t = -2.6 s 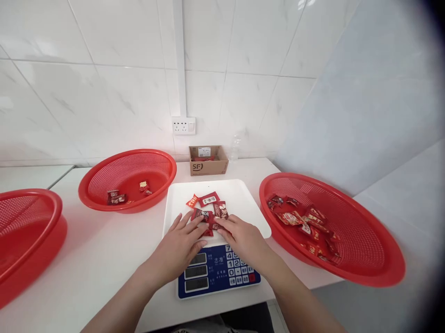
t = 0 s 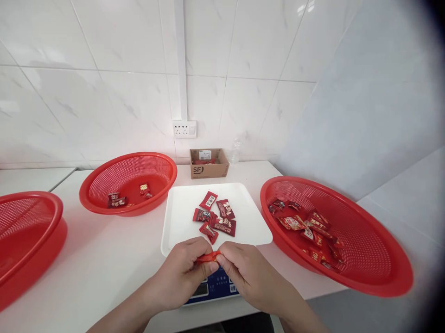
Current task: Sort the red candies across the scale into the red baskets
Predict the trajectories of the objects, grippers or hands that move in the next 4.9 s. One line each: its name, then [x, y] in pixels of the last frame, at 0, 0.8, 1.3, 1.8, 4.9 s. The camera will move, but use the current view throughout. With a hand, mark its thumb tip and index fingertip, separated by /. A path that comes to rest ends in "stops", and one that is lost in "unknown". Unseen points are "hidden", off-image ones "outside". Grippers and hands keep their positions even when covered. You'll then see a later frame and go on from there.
red plastic basket: [129, 184] [129, 184] [129, 184] [129, 184] [45, 291]
small orange-red candy: [208, 257] [205, 209] stops
left hand: [217, 258]/[201, 270] [208, 246]/[216, 230] [222, 236]/[219, 207] [222, 221]/[224, 207] [43, 225]/[68, 205]
right hand: [219, 255]/[229, 274] [228, 207]/[229, 206] [226, 214]/[224, 209] [239, 223]/[236, 215] unknown

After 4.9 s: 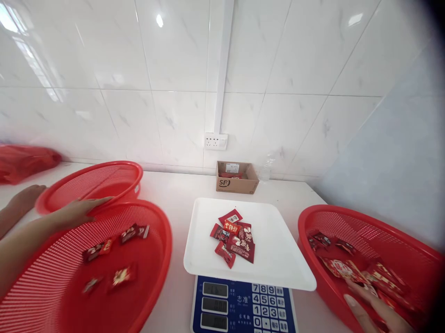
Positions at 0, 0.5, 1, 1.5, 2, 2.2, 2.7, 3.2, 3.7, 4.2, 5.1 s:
red plastic basket: [87, 273] [37, 228] [46, 241] stops
red plastic basket: [92, 187] [92, 187] [153, 187] stops
small orange-red candy: [232, 228] [232, 228] [232, 228] [232, 228] [232, 228] [232, 228] [232, 228] [232, 228] [229, 232] [227, 237] [147, 190]
small red and black candy: [220, 233] [220, 233] [220, 233] [220, 233] [220, 233] [220, 233] [223, 233] [200, 216] [177, 199] [177, 199] hidden
small red candy: [225, 253] [225, 253] [225, 253] [225, 253] [197, 206] [188, 191] [176, 189] stops
dark red candy with white lettering: [242, 247] [242, 247] [242, 247] [242, 247] [243, 245] [243, 244] [247, 247] [250, 249] [251, 249] [250, 249] [254, 253]
left hand: [93, 213]/[112, 198] [102, 195]/[114, 188] [162, 209]/[169, 204] [232, 267]/[242, 250] [218, 241]/[221, 244] [190, 196]/[193, 197] [224, 242]/[222, 235] [188, 191]/[188, 187] [229, 226]/[232, 229] [228, 240]/[227, 237] [230, 220]/[228, 216]

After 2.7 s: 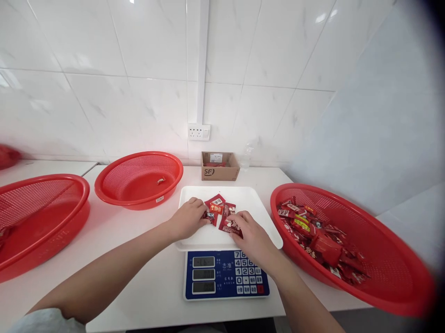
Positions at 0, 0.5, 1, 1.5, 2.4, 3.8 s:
small orange-red candy: [216, 208] [216, 208] [214, 212] [212, 217] [134, 180] [134, 180]
red candy with white label: [216, 201] [216, 201] [216, 201] [216, 201] [217, 201] [136, 185]
small red and black candy: [209, 216] [187, 202] [164, 188] [164, 188] hidden hidden
dark red patterned candy: [229, 210] [229, 210] [229, 210] [229, 210] [229, 210] [176, 177]
dark red candy with white lettering: [230, 225] [233, 226] [234, 226] [233, 226] [237, 229] [241, 230]
left hand: [210, 221]/[208, 216] [174, 180]/[174, 176] [214, 208]/[217, 210] [213, 220]/[212, 217] [215, 203]/[213, 200] [177, 179]/[180, 173]
right hand: [236, 231]/[226, 220] [240, 231]/[229, 221] [240, 231]/[230, 221] [239, 231]/[229, 222] [244, 234]/[232, 225] [250, 232]/[237, 227]

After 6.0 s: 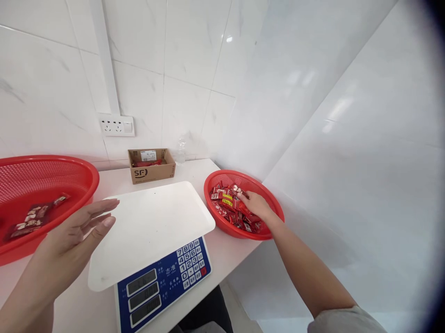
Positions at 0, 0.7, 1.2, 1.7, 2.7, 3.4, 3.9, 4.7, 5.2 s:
flat bright red packet: hidden [242, 200] [192, 202] [147, 220] [147, 220] [147, 220] [147, 219] [129, 214] [129, 214]
red candy with white dots: hidden hidden hidden hidden [189, 193] [176, 204] [165, 211] stops
dark red candy with cream lettering: hidden hidden hidden hidden [182, 205] [89, 237] [96, 243] [155, 234] [149, 236]
dark red candy with large white patch: hidden hidden hidden hidden [177, 224] [84, 215] [98, 218] [92, 220] [97, 222]
right hand: [239, 193]/[241, 199] [238, 200]/[238, 195] [196, 201]/[195, 188] [225, 220]/[216, 204] [182, 195]/[186, 183] [171, 204]/[173, 194] [148, 243]/[144, 229] [161, 232]/[154, 224] [139, 245]/[136, 226]

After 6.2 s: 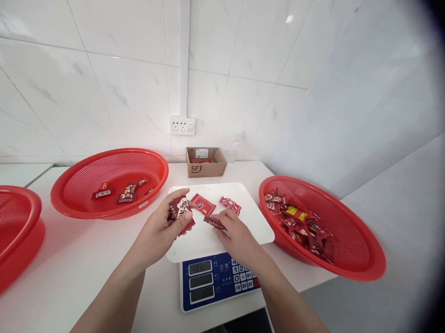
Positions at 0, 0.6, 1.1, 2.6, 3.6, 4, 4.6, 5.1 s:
dark red candy with large white patch: [183, 207] [184, 209] [184, 208] [181, 211] [207, 248] [224, 265] [234, 251] [234, 229]
dark red candy packet: [187, 225] [188, 226] [188, 226] [184, 229] [193, 253] [213, 267] [194, 237] [196, 232]
left hand: [192, 211]/[188, 193] [192, 210]/[189, 193] [192, 210]/[189, 194] [192, 208]/[191, 201] [215, 255]/[229, 236] [233, 275]/[252, 254] [191, 218]/[196, 194] [193, 215]/[201, 199]
right hand: [217, 226]/[207, 220] [228, 206]/[225, 197] [234, 199]/[228, 194] [222, 209]/[223, 198] [218, 256]/[204, 242] [214, 281]/[209, 276] [231, 259]/[220, 249] [230, 235]/[229, 240]

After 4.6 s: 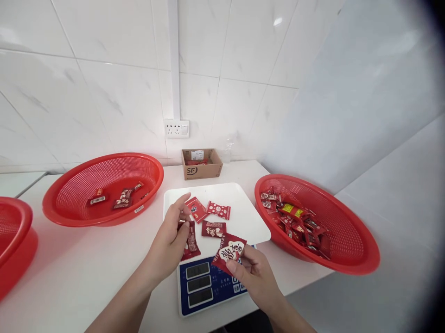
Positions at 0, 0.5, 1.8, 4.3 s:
dark red candy with cream lettering: [213, 229] [213, 229] [212, 239] [228, 234]
dark red candy with large white patch: [229, 253] [230, 230] [206, 218] [206, 218]
dark red candy packet: [189, 240] [191, 235] [187, 238] [225, 302]
left hand: [186, 222]/[190, 197] [188, 218]/[196, 201] [184, 221]/[192, 203] [241, 271]/[230, 277]
right hand: [226, 260]/[216, 251] [226, 236]/[226, 242] [225, 236]/[210, 227] [273, 210]/[268, 208]

